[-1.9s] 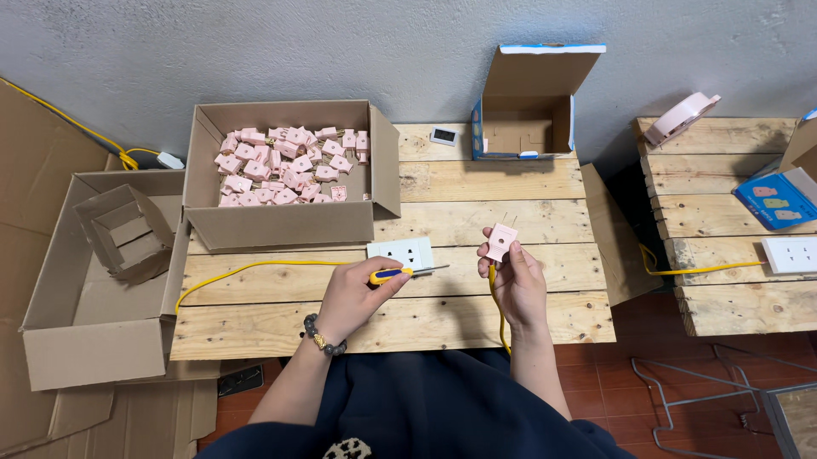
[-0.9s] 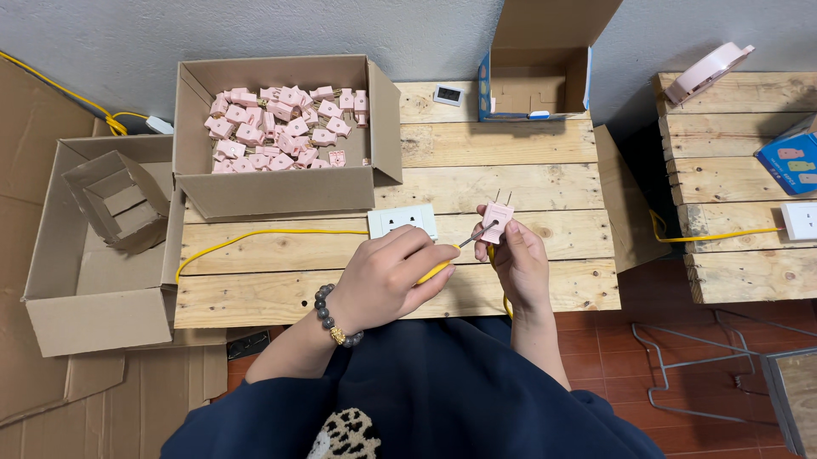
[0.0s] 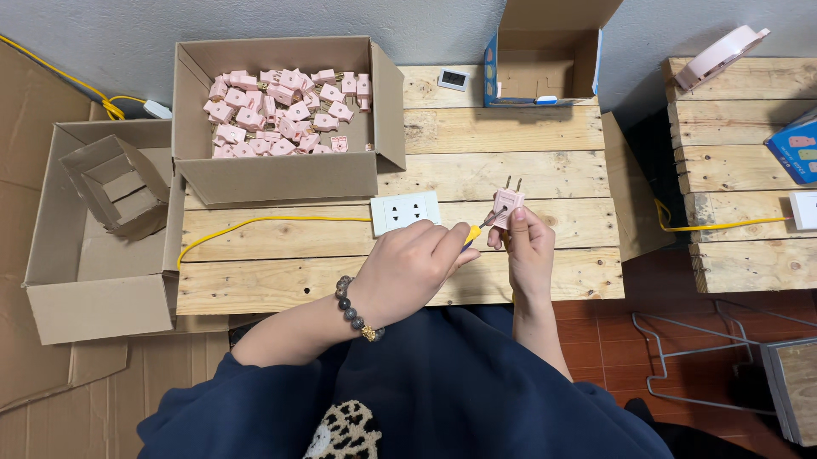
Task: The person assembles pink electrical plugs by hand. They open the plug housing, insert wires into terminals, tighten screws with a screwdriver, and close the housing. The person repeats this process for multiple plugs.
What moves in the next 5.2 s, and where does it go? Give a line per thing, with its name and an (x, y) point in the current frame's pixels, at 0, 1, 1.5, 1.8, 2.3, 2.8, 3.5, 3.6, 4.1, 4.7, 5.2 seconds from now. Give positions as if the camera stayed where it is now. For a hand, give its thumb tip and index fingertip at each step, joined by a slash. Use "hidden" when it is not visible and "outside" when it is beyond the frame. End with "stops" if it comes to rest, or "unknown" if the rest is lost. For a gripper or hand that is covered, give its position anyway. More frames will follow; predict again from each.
yellow and blue screwdriver: (472, 235) (333, 238) stops
pink plug body: (507, 208) (462, 216) (416, 241) (303, 206) (381, 175) (398, 190) (415, 205) (414, 207) (404, 207) (392, 208) (392, 207)
yellow cable: hidden hidden (499, 313) (382, 248) (364, 286) (378, 275) stops
left hand: (470, 247)/(463, 229) (342, 258)/(343, 241) (434, 257)/(427, 249) (316, 216)/(328, 216) (380, 185)/(366, 157) (409, 203)/(411, 202) (417, 219)/(416, 206) (416, 219)/(415, 206) (416, 217)/(410, 202) (391, 219)/(391, 203) (397, 222)/(392, 211)
right hand: (517, 206)/(493, 212) (465, 219)/(452, 211) (417, 243)/(407, 223) (413, 272)/(410, 257) (381, 313)/(372, 309) (388, 295)/(380, 295) (387, 281)/(394, 248) stops

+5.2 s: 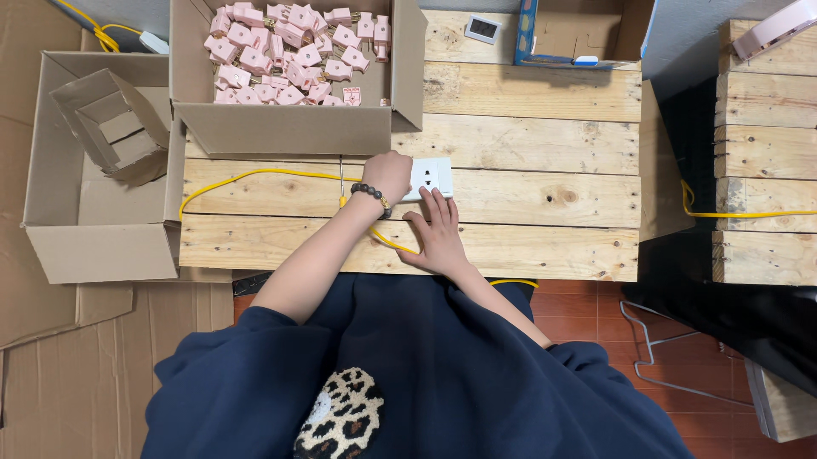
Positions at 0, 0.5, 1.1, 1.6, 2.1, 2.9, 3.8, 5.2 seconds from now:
yellow and blue screwdriver: (342, 196) (342, 196) (342, 196) (334, 205) (385, 241) (480, 238) (502, 224) (504, 229)
pink plug body: (404, 172) (405, 171) (494, 197) (530, 206) (524, 204) (526, 209) (549, 203) (539, 208)
yellow cable: (389, 242) (384, 240) (541, 298) (527, 271) (512, 238) (519, 242) (529, 280) (526, 280)
left hand: (408, 188)/(403, 175) (412, 186)/(400, 162) (468, 242)/(471, 192) (338, 225)/(329, 197) (383, 250)/(386, 228) (457, 260)/(471, 249) (506, 243)/(508, 235) (500, 241)/(506, 246)
right hand: (393, 249)/(405, 217) (394, 249)/(406, 219) (485, 207)/(489, 176) (557, 200)/(501, 180) (551, 198)/(498, 193) (551, 203)/(502, 193) (572, 201)/(531, 184) (563, 204)/(522, 189)

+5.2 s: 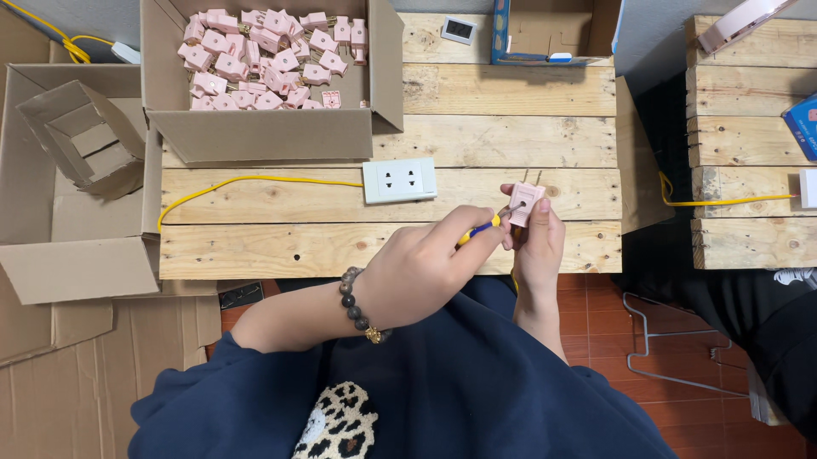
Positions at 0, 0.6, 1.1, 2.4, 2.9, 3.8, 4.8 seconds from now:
yellow and blue screwdriver: (489, 223) (481, 214) (491, 207) hidden hidden (469, 182) (446, 173)
pink plug body: (523, 203) (521, 202) (515, 202) (483, 189) stops
yellow cable: (514, 275) (515, 280) hidden (482, 212) stops
left hand: (486, 235)/(492, 240) (495, 231)/(494, 221) (490, 217)/(485, 216) (489, 183)/(474, 176) (479, 172)/(460, 174) (478, 175)/(459, 173) (450, 168)/(441, 170)
right hand: (546, 197)/(506, 185) (545, 197)/(503, 186) (535, 195)/(498, 185) (494, 180)/(473, 193) (492, 181)/(471, 192) (494, 179)/(474, 185) (496, 181)/(474, 181)

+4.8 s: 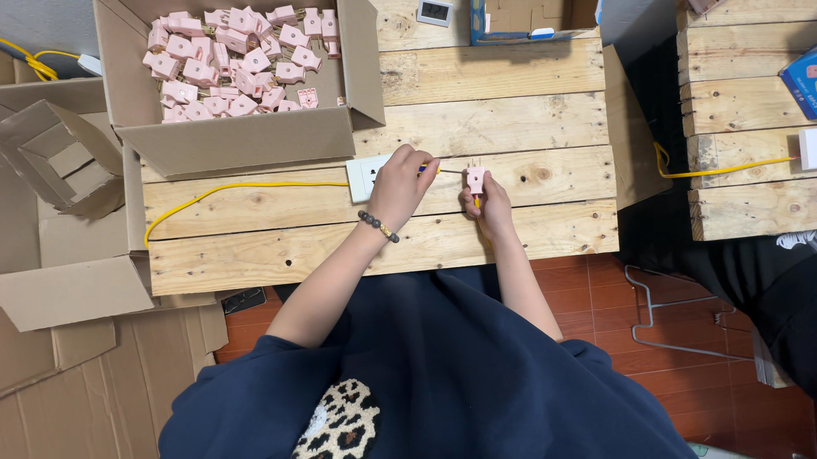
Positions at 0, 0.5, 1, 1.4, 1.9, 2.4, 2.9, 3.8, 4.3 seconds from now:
yellow and blue screwdriver: (434, 170) (432, 192) (433, 215) hidden hidden hidden (432, 218) stops
pink plug body: (476, 180) (490, 178) (487, 180) (484, 185) (488, 189) (494, 186) (503, 183) (487, 175) (490, 182)
pink plug cover: hidden hidden hidden hidden (487, 188) (464, 203) stops
yellow cable: (477, 205) (489, 234) (488, 232) (487, 237) (486, 214) (496, 236) (499, 216) (501, 239) (501, 241)
left hand: (438, 162)/(430, 165) (436, 198)/(434, 195) (432, 228)/(434, 225) (474, 202)/(471, 177) (483, 201)/(490, 172) (462, 217)/(462, 196) (503, 227)/(496, 225) (489, 213)/(492, 210) (492, 217)/(493, 215)
right hand: (488, 170)/(466, 171) (501, 170)/(474, 167) (501, 170)/(473, 166) (497, 174)/(472, 176) (500, 179)/(485, 190) (505, 179)/(480, 175) (519, 176)/(490, 168) (504, 183)/(491, 176) (495, 188)/(500, 172)

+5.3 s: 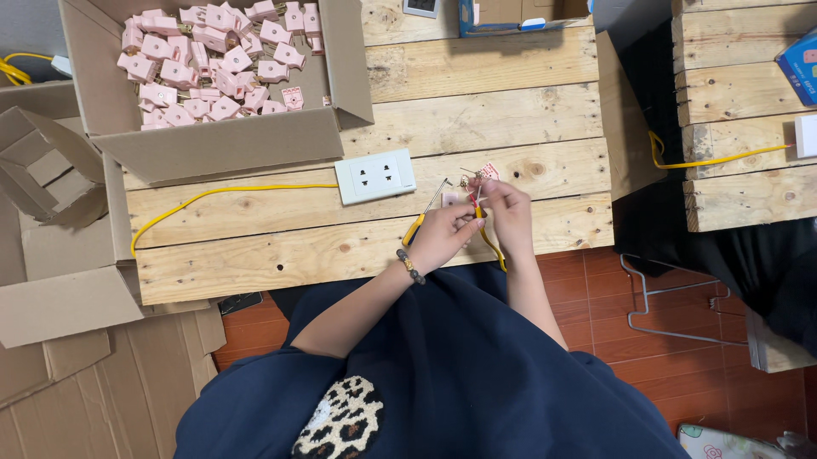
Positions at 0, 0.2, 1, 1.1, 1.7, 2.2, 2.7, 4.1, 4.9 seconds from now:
yellow cable: (492, 244) (481, 227) (486, 229) (486, 230) (490, 235) (509, 261) (496, 217) (491, 224) hidden
brass plug prong: (471, 173) (474, 181) (478, 184) (479, 186) (478, 186) (501, 185) (490, 183) (460, 209) (449, 188)
left hand: (477, 220)/(480, 219) (478, 221)/(479, 227) (460, 200)/(465, 189) (454, 195)/(460, 186) (456, 195)/(458, 192) (453, 181)/(453, 179) (442, 177)/(443, 174) (457, 204)/(454, 212) (444, 191)/(441, 200)
right hand: (493, 176)/(478, 180) (466, 193)/(465, 189) (471, 197)/(474, 192) (468, 199)/(470, 193) (466, 202)/(466, 195) (490, 193)/(492, 185) (505, 191)/(492, 190) (465, 205)/(458, 210) (459, 204)/(456, 203)

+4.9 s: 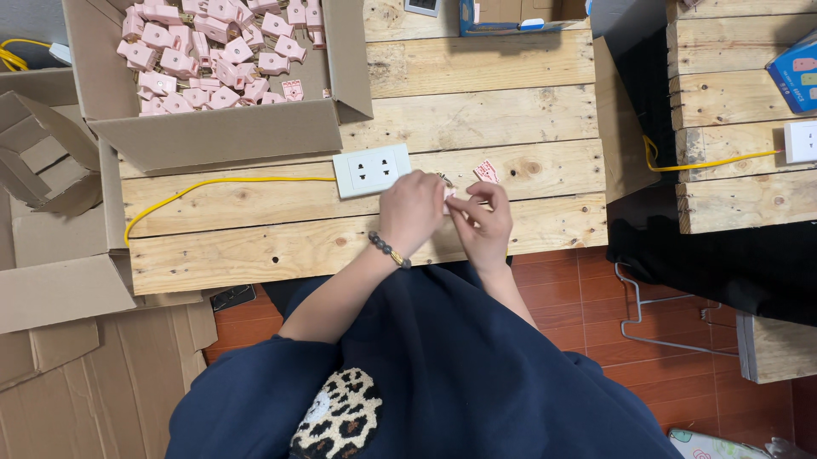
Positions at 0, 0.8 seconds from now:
brass plug prong: (446, 182) (438, 166)
left hand: (440, 185)/(438, 194) (440, 159)/(434, 153)
right hand: (455, 198)/(452, 196) (488, 202)/(494, 198)

